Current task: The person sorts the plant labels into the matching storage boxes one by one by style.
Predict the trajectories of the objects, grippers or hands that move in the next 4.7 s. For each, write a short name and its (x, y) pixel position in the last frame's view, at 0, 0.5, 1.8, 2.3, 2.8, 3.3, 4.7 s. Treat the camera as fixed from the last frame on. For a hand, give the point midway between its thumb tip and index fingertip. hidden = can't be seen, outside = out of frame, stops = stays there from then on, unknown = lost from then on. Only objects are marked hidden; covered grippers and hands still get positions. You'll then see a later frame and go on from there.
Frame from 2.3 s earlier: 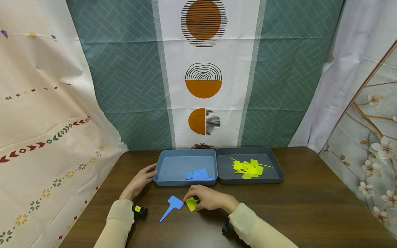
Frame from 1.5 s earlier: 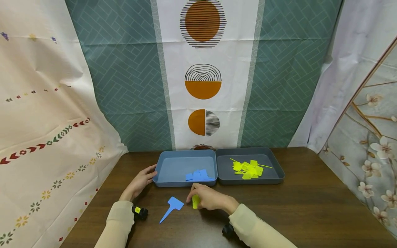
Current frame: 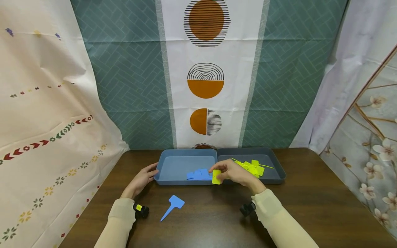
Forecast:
yellow-green plant label: (216, 177) (229, 169) (252, 156) (252, 156) (249, 158) stops
right hand: (212, 175) (225, 167) (248, 153) (247, 153) (245, 154) (246, 153) (226, 160)

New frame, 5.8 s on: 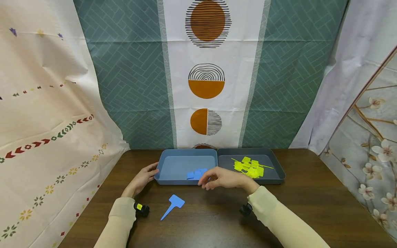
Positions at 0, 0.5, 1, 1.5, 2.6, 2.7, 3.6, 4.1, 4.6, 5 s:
blue plant label: (175, 203) (175, 203) (175, 203) (175, 203) (181, 203) (181, 203) (189, 184) (196, 166) (195, 158) (194, 157)
right hand: (201, 187) (188, 198) (178, 201) (171, 204) (179, 209) (179, 208) (186, 183) (193, 161) (193, 153) (191, 153)

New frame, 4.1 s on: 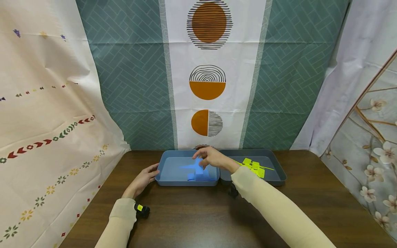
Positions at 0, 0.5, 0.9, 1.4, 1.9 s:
blue plant label: (197, 167) (196, 159) (194, 158) (194, 174) (194, 174)
right hand: (194, 162) (194, 154) (192, 153) (195, 153) (197, 151)

